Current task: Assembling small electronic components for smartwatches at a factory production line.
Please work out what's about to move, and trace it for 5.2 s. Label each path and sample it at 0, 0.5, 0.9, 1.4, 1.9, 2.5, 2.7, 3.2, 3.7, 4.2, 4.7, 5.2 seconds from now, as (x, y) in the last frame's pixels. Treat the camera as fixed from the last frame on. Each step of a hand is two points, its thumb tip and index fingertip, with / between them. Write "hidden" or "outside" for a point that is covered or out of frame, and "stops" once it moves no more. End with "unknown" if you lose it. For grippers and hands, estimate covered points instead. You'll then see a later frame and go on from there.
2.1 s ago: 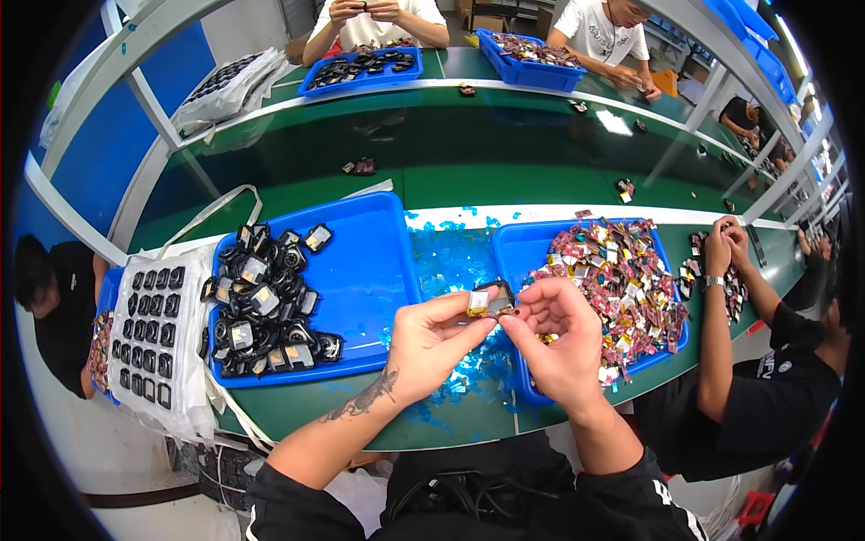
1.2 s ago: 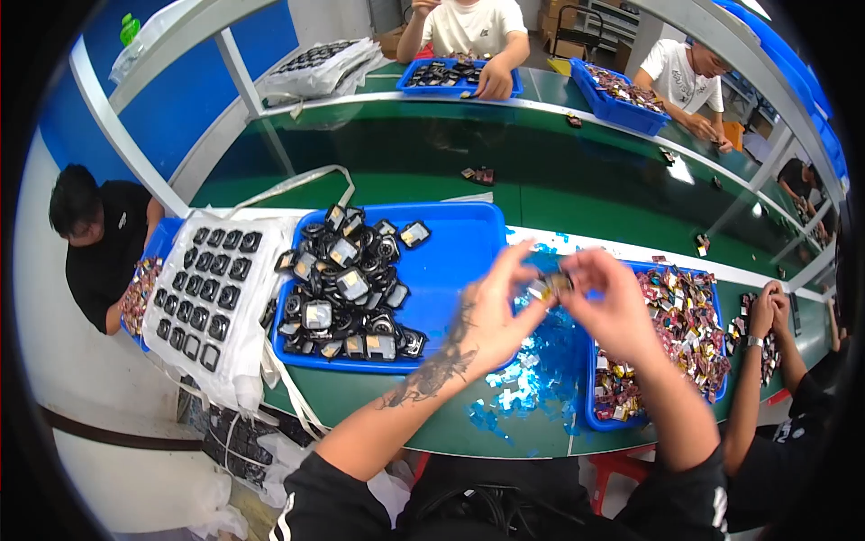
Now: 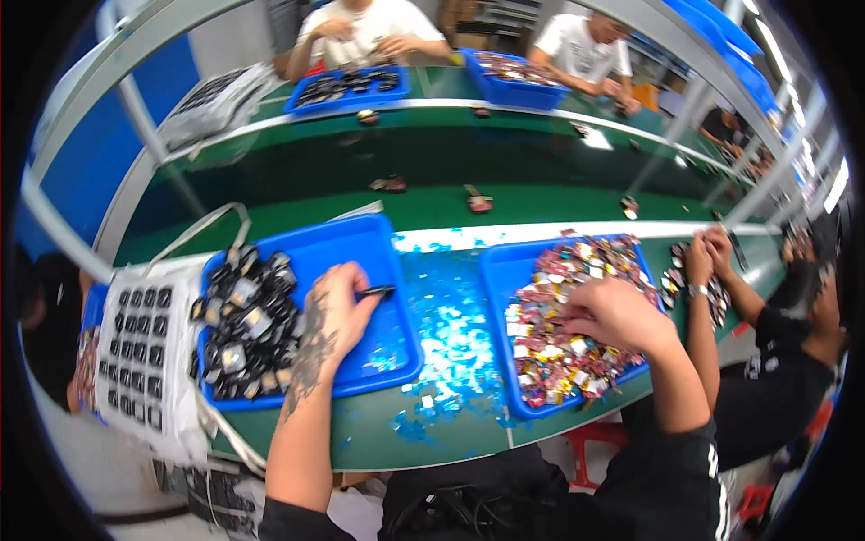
black smartwatch case: (376, 291) (374, 277) (444, 299) (449, 314) (440, 311) (444, 302) (449, 307) (481, 310) (486, 305) (488, 313) (470, 301) (483, 316)
red circuit board with battery: hidden (606, 312) (506, 371) (488, 330) (477, 321) (527, 318) (514, 325) (503, 326) (498, 326) (503, 334) (488, 334) (494, 347)
left hand: (376, 295)/(359, 288) (386, 268)/(386, 257) (477, 316)/(487, 305) (485, 344)/(484, 334) (476, 325)/(476, 320) (458, 309)/(464, 282) (457, 313)/(464, 290) (475, 331)/(483, 296) (474, 331)/(481, 294) (475, 335)/(483, 300) (448, 324)/(467, 299) (470, 343)/(487, 317)
right hand: (571, 331)/(580, 318) (618, 314)/(611, 304) (524, 337)/(536, 327) (488, 321)/(497, 315) (488, 325)/(491, 321) (534, 314)/(533, 304) (505, 333)/(501, 318) (490, 322)/(492, 313) (488, 324)/(492, 316) (491, 331)/(511, 328) (467, 346)/(478, 338) (508, 344)/(508, 329)

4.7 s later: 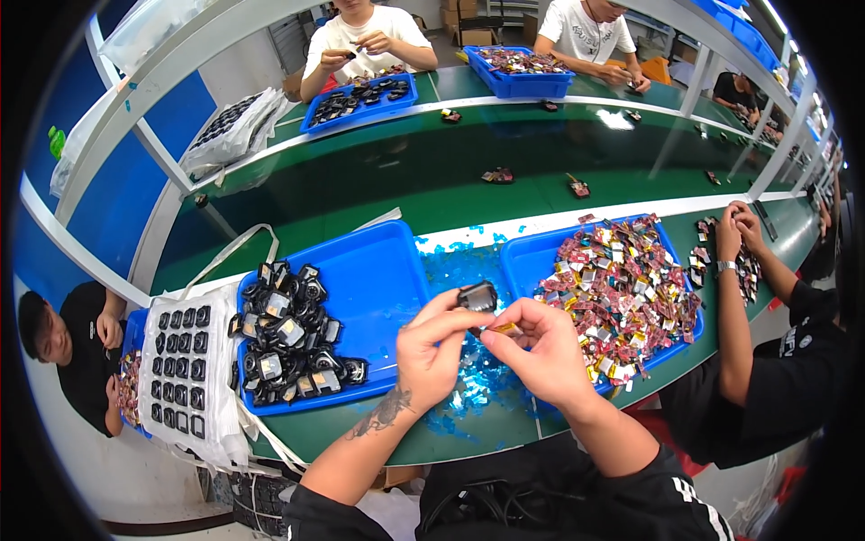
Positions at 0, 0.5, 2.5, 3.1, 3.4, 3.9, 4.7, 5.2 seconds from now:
black smartwatch case: (477, 298) (491, 309) (513, 187) (531, 194) stops
red circuit board with battery: (497, 329) (503, 337) (507, 187) (530, 190) stops
black smartwatch case: hidden hidden hidden (347, 333) (389, 329) (425, 310) (474, 328) (480, 334)
red circuit board with battery: hidden hidden hidden hidden hidden (605, 263) (518, 324) (520, 330)
left hand: (462, 322)/(477, 297) (485, 339)/(497, 312) (324, 330)/(329, 314) (343, 332)/(331, 320) (382, 323)/(365, 316) (425, 306)/(427, 293) (505, 340)/(505, 331) (513, 343)/(510, 335)
right hand: (482, 342)/(492, 334) (522, 336)/(521, 322) (505, 203)/(514, 186) (583, 255)/(583, 245) (594, 269)/(599, 255) (605, 267)/(611, 257) (511, 328)/(518, 320) (519, 330)/(525, 325)

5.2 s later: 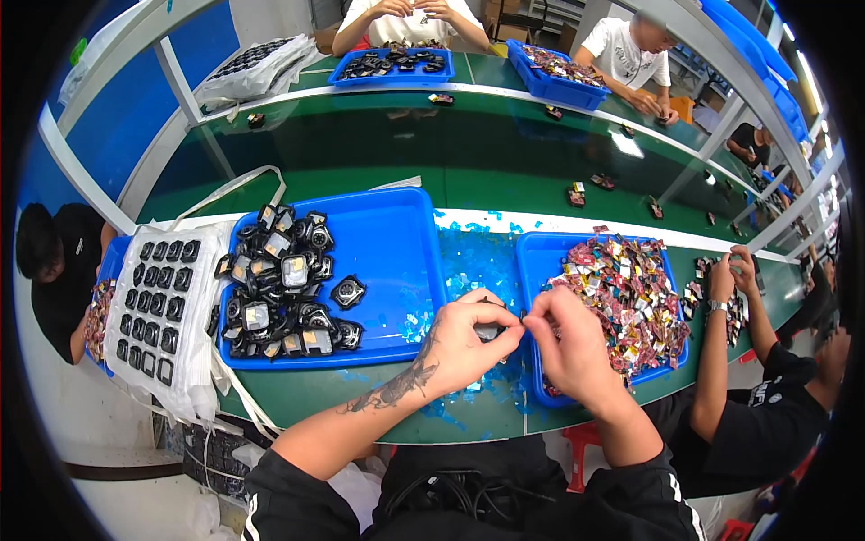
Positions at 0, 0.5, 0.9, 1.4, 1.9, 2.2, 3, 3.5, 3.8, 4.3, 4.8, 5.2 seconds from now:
black smartwatch case: (488, 319) (497, 325) (518, 331) (538, 301) (574, 291) (578, 293) (575, 280) (560, 293) (562, 300) (564, 302) (557, 303) (522, 242)
red circuit board with battery: (528, 322) (553, 317) (560, 335) (558, 318) (596, 310) (596, 313) (577, 309) (576, 320) (576, 325) (566, 315) (551, 310) (517, 249)
left hand: (519, 334)/(517, 325) (519, 338)/(520, 339) (522, 329)/(535, 326) (503, 326)/(509, 280) (506, 329)/(516, 284) (504, 327)/(515, 282) (489, 306)/(510, 287) (505, 332)/(519, 307) (506, 337)/(517, 321) (516, 338)/(525, 318) (514, 334)/(529, 298) (419, 287)/(404, 253)
right hand: (528, 322)/(535, 318) (529, 330)/(531, 307) (540, 324)/(538, 314) (526, 321)/(532, 313) (526, 323)/(530, 312) (525, 320)/(527, 311) (524, 339)/(533, 314) (536, 343)/(525, 327) (538, 343)/(533, 336) (533, 329)/(546, 313) (532, 326)/(553, 301) (527, 252)/(526, 215)

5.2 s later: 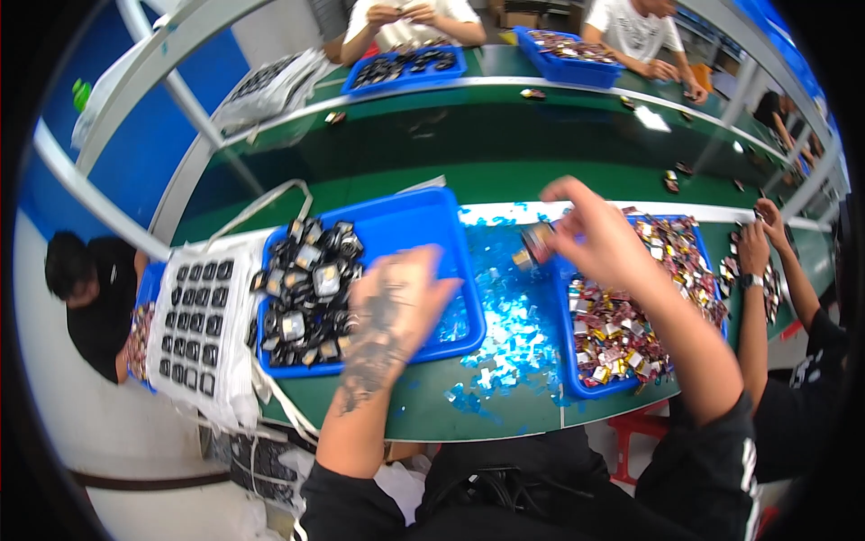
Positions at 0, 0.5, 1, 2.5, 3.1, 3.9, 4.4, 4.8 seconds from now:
black smartwatch case: (538, 241) (641, 182) stops
red circuit board with battery: (532, 249) (638, 181) stops
black smartwatch case: (379, 285) (381, 268) (485, 267) (517, 309) (523, 292) (544, 303) (550, 294) (554, 297)
red circuit board with battery: hidden hidden hidden (557, 323) (557, 308) (534, 317) (562, 317) (573, 325)
left hand: (447, 289)/(428, 256) (393, 279)/(372, 257) (476, 262)/(487, 237) (543, 341)/(539, 329) (544, 321)/(536, 313) (515, 326)/(514, 286) (531, 319)/(532, 276) (532, 328)/(536, 284)
right hand: (554, 244)/(549, 204) (562, 159)/(573, 149) (608, 250)/(608, 246) (558, 318)/(555, 321) (556, 320)/(554, 297) (541, 309)/(527, 302) (552, 319)/(555, 302) (552, 317)/(555, 307)

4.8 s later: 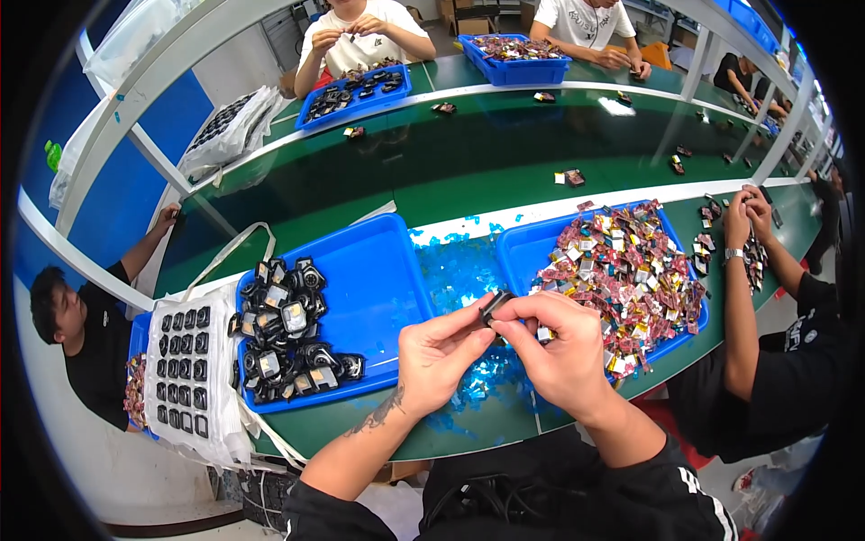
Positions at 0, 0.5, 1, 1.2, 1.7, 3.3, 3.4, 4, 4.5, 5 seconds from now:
black smartwatch case: (496, 307) (508, 313) (515, 318) (505, 309) (488, 327) (485, 323) (481, 324) (433, 201) (486, 199) (486, 199)
red circuit board with battery: (527, 330) (540, 332) (549, 330) (521, 336) (513, 344) (481, 332) (478, 332) (431, 200) (491, 193) (491, 193)
black smartwatch case: hidden hidden hidden hidden hidden hidden hidden hidden (306, 291) (445, 300)
left hand: (489, 338)/(487, 295) (489, 342)/(489, 304) (482, 338)/(484, 299) (476, 327)/(468, 279) (497, 347)/(507, 329) (506, 339)/(498, 295) (505, 339)/(496, 296) (322, 302)/(303, 290) (310, 272)/(306, 269) (445, 292)/(449, 265)
right hand: (504, 325)/(504, 316) (506, 331)/(512, 328) (504, 326)/(526, 314) (519, 343)/(528, 315) (538, 344)/(528, 329) (523, 330)/(536, 287) (523, 327)/(535, 284) (491, 199)/(496, 174) (538, 194)/(545, 192) (548, 285)/(538, 275)

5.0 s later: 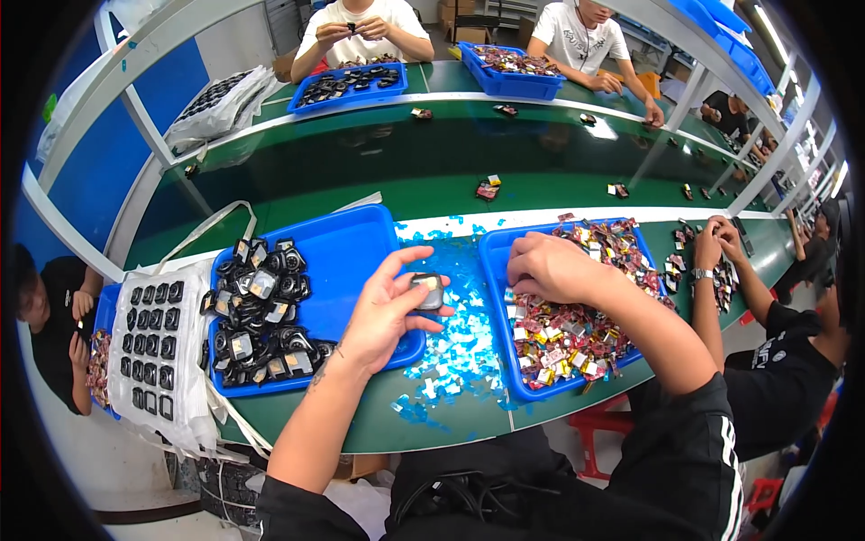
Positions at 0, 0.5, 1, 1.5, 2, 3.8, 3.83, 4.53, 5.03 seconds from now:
black smartwatch case: (427, 291) (457, 310) (451, 311) (456, 336) (468, 301) (486, 304) (489, 306) (487, 305) (491, 328)
red circuit board with battery: hidden (501, 330) (492, 331) (479, 340) (473, 337) (505, 330) (506, 331) (496, 336) (495, 338)
left hand: (429, 282)/(433, 257) (488, 337)/(494, 319) (485, 327)/(483, 322) (481, 331)/(490, 334) (468, 304)/(481, 283) (477, 330)/(481, 289) (476, 330)/(482, 290) (477, 347)/(497, 307) (484, 348)/(496, 333)
right hand: (524, 287)/(516, 276) (500, 303)/(501, 299) (489, 307)/(492, 301) (490, 325)/(474, 311) (486, 313)/(478, 293) (498, 315)/(520, 315) (500, 315)/(523, 315) (517, 333)/(507, 315) (512, 343)/(512, 330)

